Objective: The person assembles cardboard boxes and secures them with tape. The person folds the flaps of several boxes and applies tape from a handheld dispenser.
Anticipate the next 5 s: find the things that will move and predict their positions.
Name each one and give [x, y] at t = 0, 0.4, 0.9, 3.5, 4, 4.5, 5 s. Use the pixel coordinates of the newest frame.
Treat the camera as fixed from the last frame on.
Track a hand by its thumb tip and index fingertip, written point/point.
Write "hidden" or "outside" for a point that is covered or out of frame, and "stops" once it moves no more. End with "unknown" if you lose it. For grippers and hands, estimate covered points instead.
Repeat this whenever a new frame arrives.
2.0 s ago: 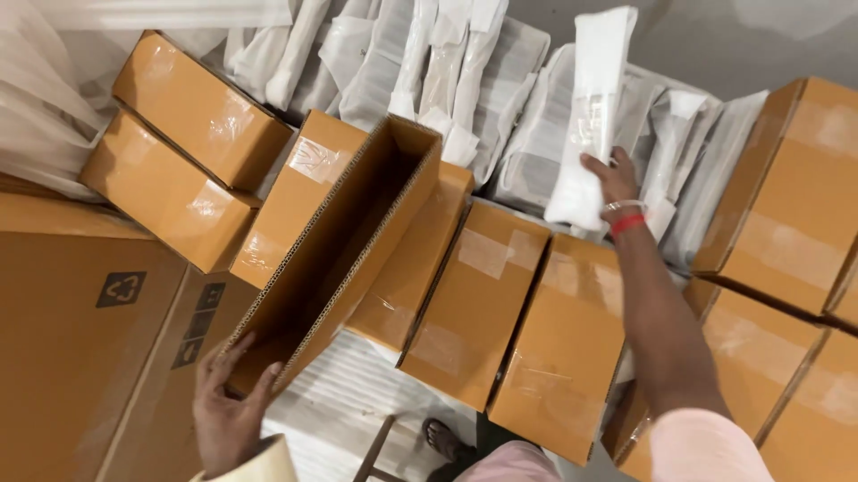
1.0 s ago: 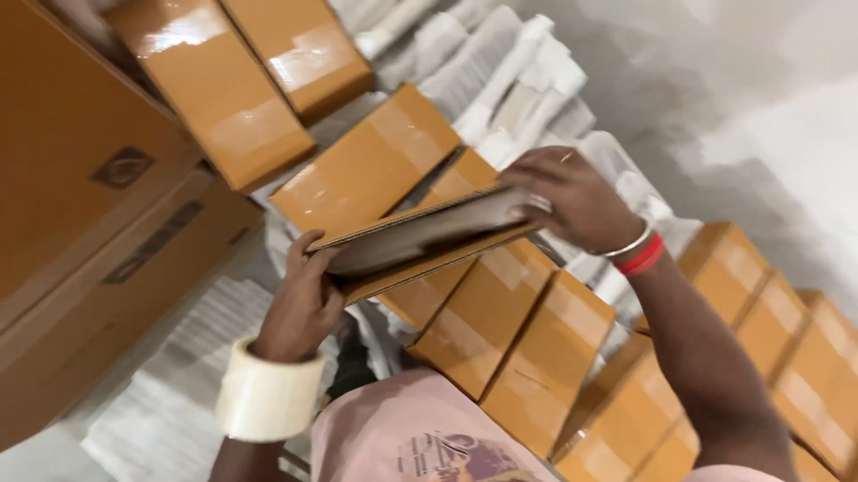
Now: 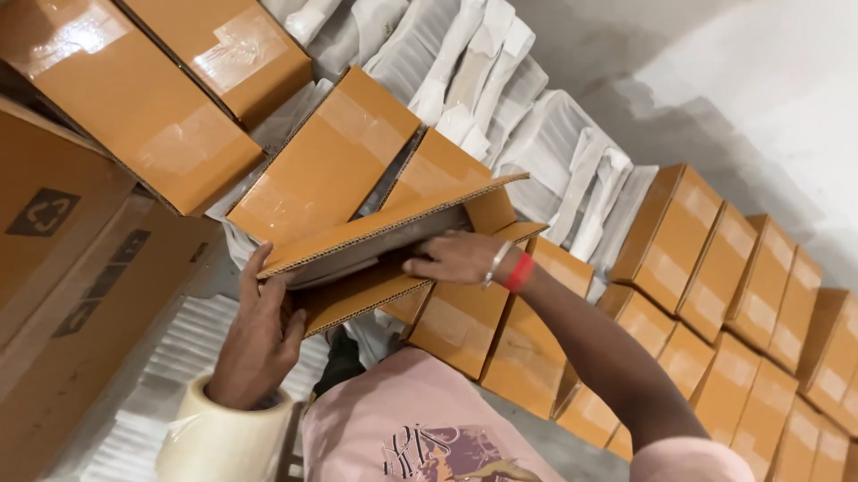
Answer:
narrow brown cardboard box: [395, 261] [368, 249] [381, 252] hidden hidden hidden [320, 227]
white foam-wrapped part: [382, 249] [348, 247] [357, 256] hidden hidden hidden hidden
roll of clear packing tape: [225, 436] outside [275, 469] hidden hidden [271, 241] [227, 362]
left hand: [299, 315]/[296, 271] [255, 330]/[191, 332] [305, 321]/[249, 298] unknown
right hand: [419, 260]/[447, 259] [442, 236]/[453, 210] [415, 258]/[446, 236] unknown

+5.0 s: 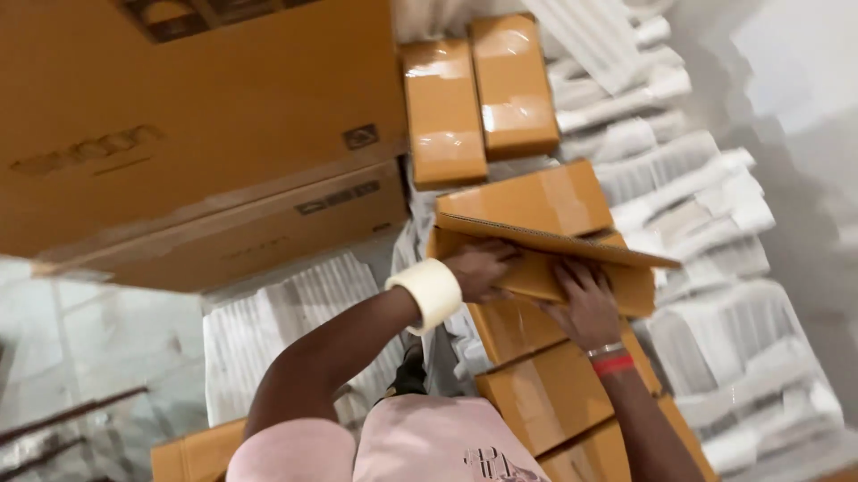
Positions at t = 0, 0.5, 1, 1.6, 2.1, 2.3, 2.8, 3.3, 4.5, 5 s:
narrow brown cardboard box: [543, 265] [537, 274] [544, 299] [530, 272] [529, 275] [529, 275] [529, 275] [529, 275] [529, 284] [536, 288]
roll of clear packing tape: [426, 295] [488, 222] [483, 239] [486, 294] [529, 226] [580, 237] [630, 254] [626, 276] [626, 335] [630, 336]
left hand: [506, 296]/[519, 253] [575, 266]/[587, 235] [591, 299]/[586, 286] [566, 317]/[589, 252] [631, 238]/[616, 231] [661, 236]/[659, 237] [590, 235]/[590, 223] [640, 238]/[627, 236] [600, 278]/[593, 263] [610, 281]/[578, 292]
right hand: [539, 298]/[560, 260] [544, 305]/[571, 268] [548, 317]/[569, 288] [591, 332]/[600, 316] [617, 289]/[652, 258] [587, 279]/[648, 260] [587, 271]/[649, 272] [608, 291]/[646, 276] [634, 321]/[654, 311] [636, 322]/[653, 314]

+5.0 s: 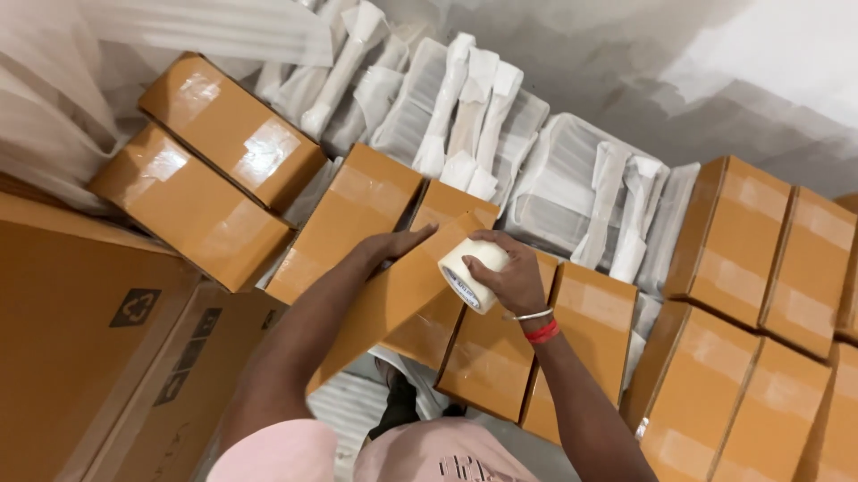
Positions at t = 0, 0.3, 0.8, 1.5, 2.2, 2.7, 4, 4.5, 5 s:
narrow brown cardboard box: [395, 295] [372, 301] [383, 301] [402, 293] [402, 293] [402, 293] [416, 291] [396, 247] [396, 247]
roll of clear packing tape: [473, 273] [468, 263] [473, 288] [468, 294] [487, 322] [496, 347] [460, 288] [426, 310] [389, 364]
left hand: [436, 226]/[434, 247] [439, 304]/[401, 246] [437, 290]/[399, 247] [498, 302]/[490, 275] [488, 279]/[486, 279] [468, 289]/[483, 266] [449, 198]/[459, 216] [428, 306]/[416, 283] [277, 241]/[272, 254]
right hand: [465, 261]/[471, 240] [462, 249]/[475, 231] [472, 290]/[473, 283] [460, 284]/[464, 278] [481, 305]/[477, 303] [500, 327]/[493, 313] [481, 269]/[473, 267] [439, 310]/[434, 263] [387, 375]/[378, 327]

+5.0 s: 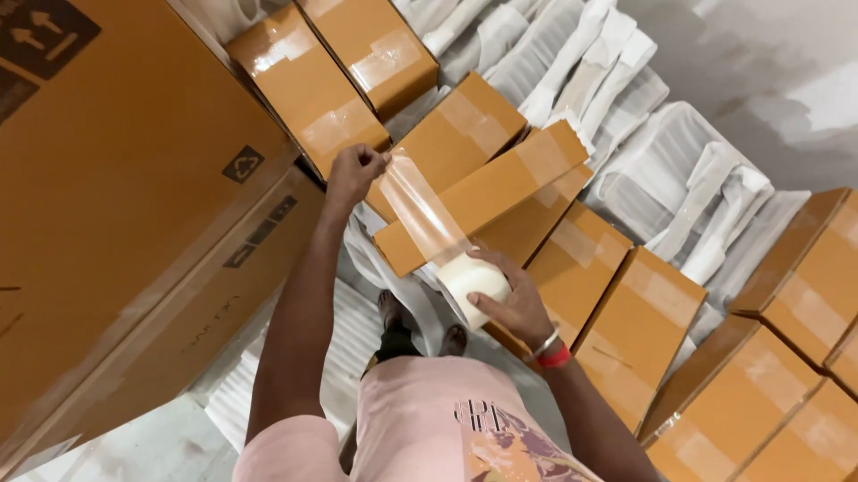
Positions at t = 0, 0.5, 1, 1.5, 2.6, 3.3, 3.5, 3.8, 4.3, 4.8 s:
narrow brown cardboard box: [485, 197] [492, 210] [497, 203] [498, 187] [496, 188] [496, 188] [505, 193] [501, 184] [521, 198] [516, 204]
roll of clear packing tape: [473, 289] [474, 286] [479, 285] [466, 279] [480, 323] [482, 315] [468, 268] [441, 279] [472, 278] [462, 323]
left hand: [389, 153]/[379, 165] [425, 214]/[406, 209] [452, 233]/[427, 195] [432, 271]/[401, 201] [484, 277]/[477, 274] [471, 255]/[487, 228] [463, 214]/[449, 195] [455, 209]/[438, 201] [449, 203]/[443, 205] [442, 209]/[440, 206]
right hand: [470, 298]/[471, 254] [478, 281]/[478, 253] [483, 267]/[490, 244] [461, 273]/[456, 268] [480, 291]/[474, 291] [496, 303]/[492, 290] [489, 267]/[486, 253] [464, 269]/[457, 263] [496, 270]/[488, 258] [484, 303]/[471, 296]

